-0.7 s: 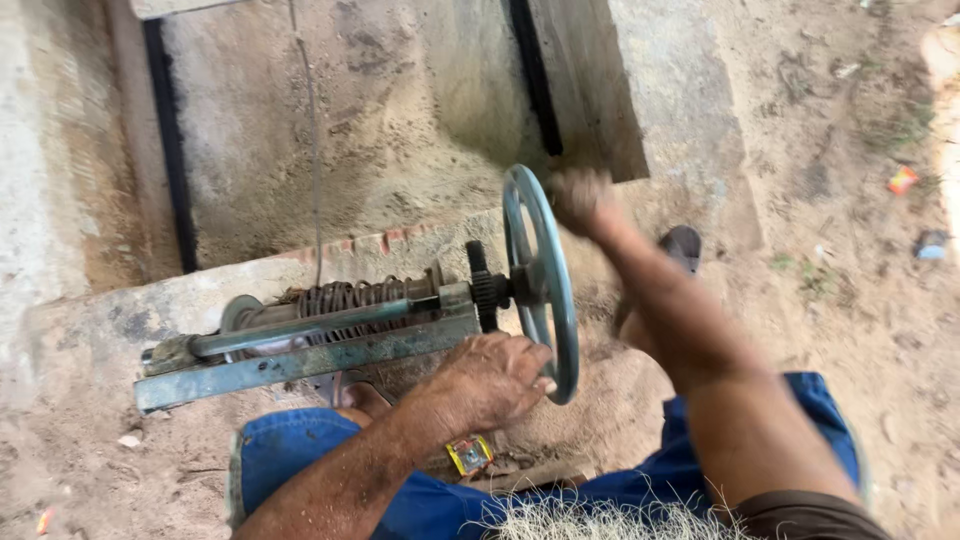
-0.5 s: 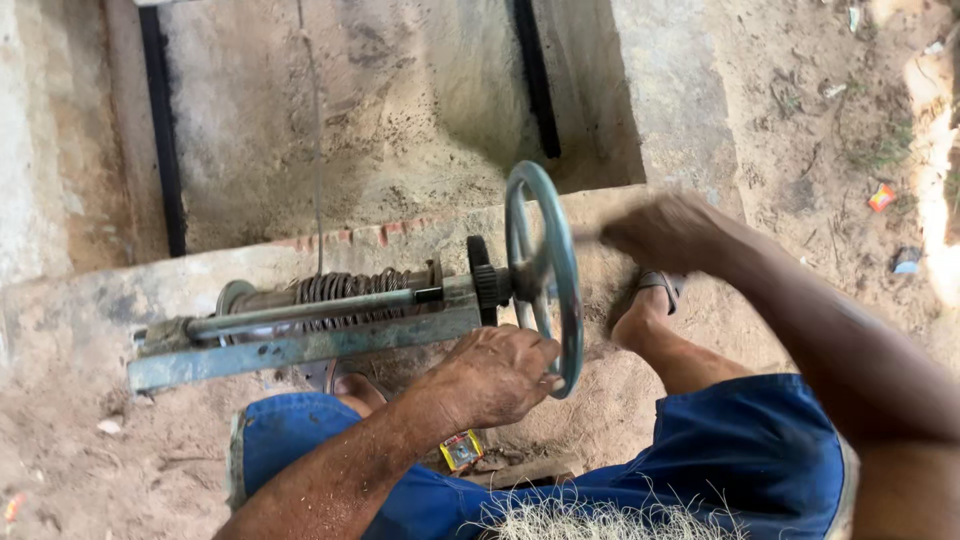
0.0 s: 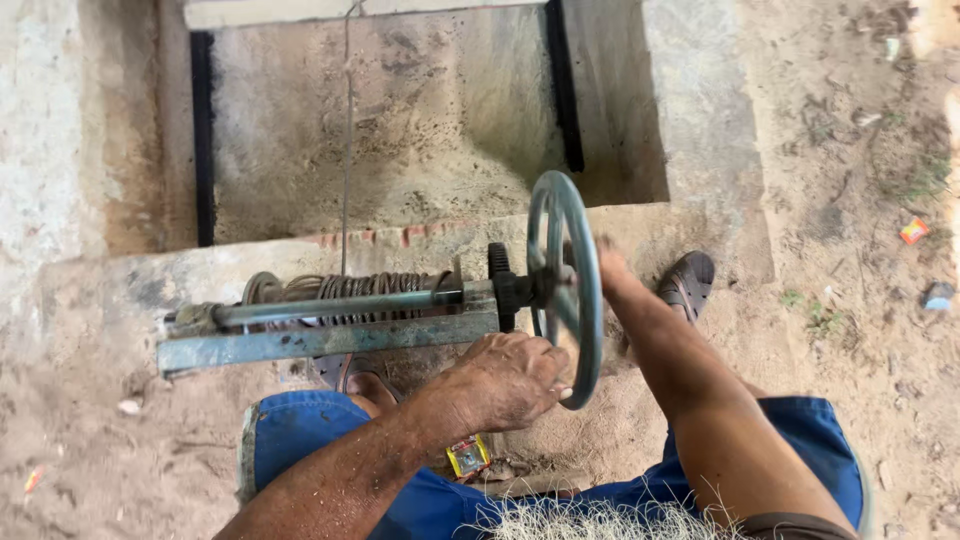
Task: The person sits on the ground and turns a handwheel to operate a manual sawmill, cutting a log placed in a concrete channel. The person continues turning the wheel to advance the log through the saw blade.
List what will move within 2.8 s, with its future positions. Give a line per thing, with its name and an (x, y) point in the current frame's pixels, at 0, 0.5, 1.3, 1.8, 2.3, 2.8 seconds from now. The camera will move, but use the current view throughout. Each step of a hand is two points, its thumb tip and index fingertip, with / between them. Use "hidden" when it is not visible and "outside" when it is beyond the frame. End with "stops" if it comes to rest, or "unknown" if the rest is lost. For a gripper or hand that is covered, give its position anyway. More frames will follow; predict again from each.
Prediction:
blue-green metal handwheel: (564, 288) (566, 285) (575, 281) (585, 283) (581, 276) (596, 259)
left hand: (564, 395)/(552, 372) (573, 414)/(563, 386) (589, 408)/(574, 386) (570, 391)/(563, 369) (597, 388)/(581, 355) (658, 387)/(617, 302)
right hand: (569, 272)/(569, 250) (635, 274)/(640, 277) (628, 343)/(618, 339) (585, 222)/(586, 210) (652, 307)/(648, 291) (667, 346)/(658, 329)

